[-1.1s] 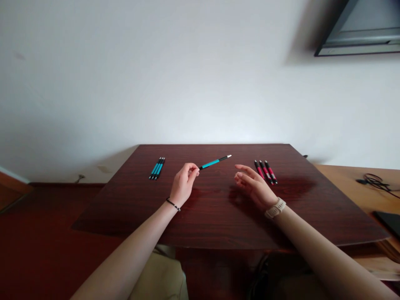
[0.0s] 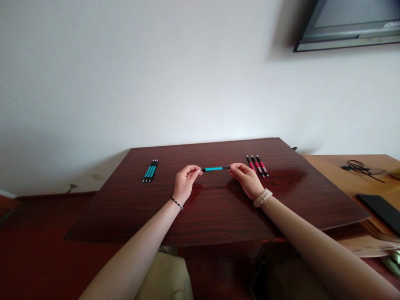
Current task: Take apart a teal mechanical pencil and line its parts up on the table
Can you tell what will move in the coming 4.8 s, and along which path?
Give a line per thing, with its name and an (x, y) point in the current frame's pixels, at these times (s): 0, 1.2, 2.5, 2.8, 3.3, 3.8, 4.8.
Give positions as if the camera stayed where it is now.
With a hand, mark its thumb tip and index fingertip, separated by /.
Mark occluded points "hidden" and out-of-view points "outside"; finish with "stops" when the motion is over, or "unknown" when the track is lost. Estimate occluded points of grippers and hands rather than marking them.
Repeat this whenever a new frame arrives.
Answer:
teal mechanical pencil barrel: (214, 169) (214, 169) (220, 154) stops
left hand: (200, 171)/(199, 170) (200, 171)/(200, 171) (206, 155)/(206, 157) (205, 156)/(205, 162) (204, 153)/(201, 165) unknown
right hand: (232, 168)/(232, 168) (232, 169)/(231, 170) (218, 152)/(213, 154) stops

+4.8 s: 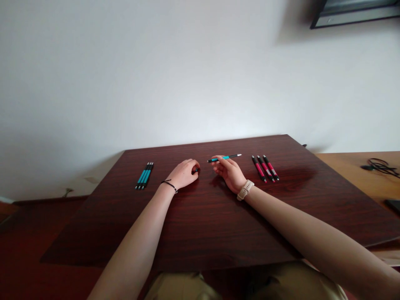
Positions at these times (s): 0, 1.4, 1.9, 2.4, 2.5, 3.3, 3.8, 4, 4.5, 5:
teal mechanical pencil barrel: (222, 158) (208, 158) (208, 158) (208, 158) (208, 158) (207, 159) (203, 161) stops
left hand: (196, 171)/(200, 169) (195, 155)/(195, 168) (197, 156)/(197, 164) (198, 159)/(198, 157) (200, 160)/(198, 156) (196, 154)/(194, 165) (193, 152)/(190, 169) stops
right hand: (218, 157)/(214, 158) (226, 151)/(218, 155) (225, 152)/(218, 155) (225, 152)/(218, 155) (225, 152)/(218, 155) (221, 156)/(217, 156) (219, 157)/(218, 161) (215, 162)/(217, 154) (219, 158)/(215, 160) (217, 159)/(214, 161)

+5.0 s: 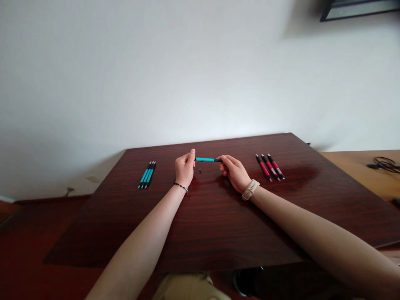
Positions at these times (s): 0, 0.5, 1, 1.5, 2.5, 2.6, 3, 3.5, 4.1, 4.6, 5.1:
teal mechanical pencil barrel: (205, 159) (204, 159) (199, 156) (196, 154) (196, 158) (198, 157) (202, 161) (200, 160) (202, 159) (206, 160) (195, 153)
thin white lead tube: hidden hidden (214, 155) (219, 152) (229, 183) (230, 185) (231, 186) (231, 186) (229, 185) (227, 184) (226, 184)
left hand: (194, 150)/(192, 168) (193, 150)/(191, 167) (187, 149)/(188, 165) (185, 148)/(186, 165) (187, 146)/(184, 165) (188, 147)/(184, 165) (194, 151)/(187, 167) (193, 151)/(186, 166) (196, 152)/(193, 162) (196, 153)/(193, 164) (184, 149)/(185, 156)
right hand: (221, 157)/(218, 160) (221, 158)/(220, 160) (229, 154)/(229, 156) (233, 149)/(232, 156) (223, 156)/(223, 160) (219, 160)/(216, 161) (220, 162)/(214, 160) (218, 163)/(212, 162) (216, 162)/(212, 162) (216, 162)/(215, 162) (216, 163)/(216, 163)

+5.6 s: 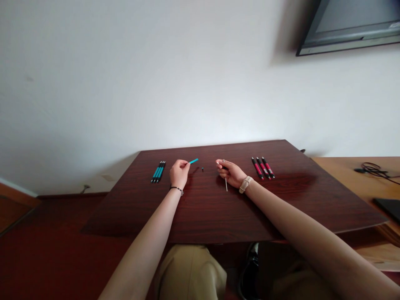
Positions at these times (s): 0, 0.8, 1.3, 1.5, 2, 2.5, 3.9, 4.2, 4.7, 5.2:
small silver pencil fitting: hidden hidden hidden (214, 167) (209, 168) (206, 168) (211, 177) hidden hidden hidden
thin white lead tube: (226, 183) (235, 186) (232, 184) (235, 193) hidden hidden hidden hidden hidden hidden
black pencil grip section: (223, 165) (235, 161) (231, 159) hidden hidden hidden (227, 168) (228, 167) hidden hidden
left hand: (188, 164)/(187, 164) (193, 172)/(190, 174) (192, 168)/(190, 170) (200, 168)/(199, 168) (209, 173)/(208, 175) (205, 169)/(204, 172) (211, 177)/(207, 178) (210, 175)/(209, 175) (205, 169)/(208, 171) (210, 169)/(210, 170)
right hand: (219, 162)/(219, 163) (227, 158)/(225, 160) (223, 157)/(221, 159) (217, 163)/(215, 166) (213, 168)/(211, 171) (226, 169)/(221, 170) (223, 169)/(220, 168) (224, 167)/(220, 169) (218, 171)/(218, 171) (220, 168)/(218, 169)

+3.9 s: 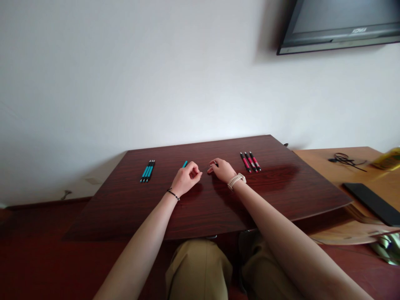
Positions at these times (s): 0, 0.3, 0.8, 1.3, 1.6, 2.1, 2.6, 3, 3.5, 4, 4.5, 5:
black pencil grip section: (216, 164) (217, 163) hidden hidden hidden hidden hidden (221, 155) hidden hidden hidden hidden
left hand: (201, 174)/(197, 175) (200, 172)/(199, 172) (195, 167)/(198, 168) (200, 166)/(200, 167) (201, 166)/(201, 166) (180, 158)/(184, 157) (193, 168)/(194, 164) (195, 166)/(194, 166) (194, 167)/(194, 167) (196, 167)/(195, 164) (201, 167)/(201, 167) (199, 165)/(199, 167)
right hand: (213, 165)/(210, 165) (214, 164)/(210, 165) (208, 167)/(208, 168) (210, 165)/(208, 166) (210, 164)/(208, 166) (209, 165)/(207, 166) (208, 165)/(207, 164) (215, 156)/(213, 156) (223, 146)/(221, 156) (225, 144)/(229, 157) (222, 146)/(227, 158) (221, 149)/(226, 161)

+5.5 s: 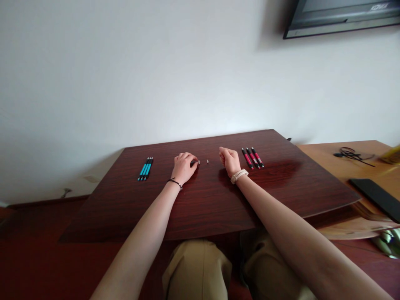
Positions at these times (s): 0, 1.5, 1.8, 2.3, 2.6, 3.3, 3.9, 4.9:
thin white lead tube: hidden (210, 166) (213, 163) (219, 160) (218, 157) (213, 158) (213, 163) (215, 163)
left hand: (197, 162)/(197, 162) (211, 166)/(206, 177) (211, 167)/(208, 177) (210, 167)/(207, 177) (209, 165)/(206, 175) (200, 157)/(200, 168) stops
right hand: (220, 147)/(225, 158) (225, 139)/(224, 155) (232, 136)/(231, 153) (257, 135)/(257, 149) (233, 142)/(237, 152) (212, 150)/(216, 157) (216, 157)/(219, 159) (215, 159)/(219, 162)

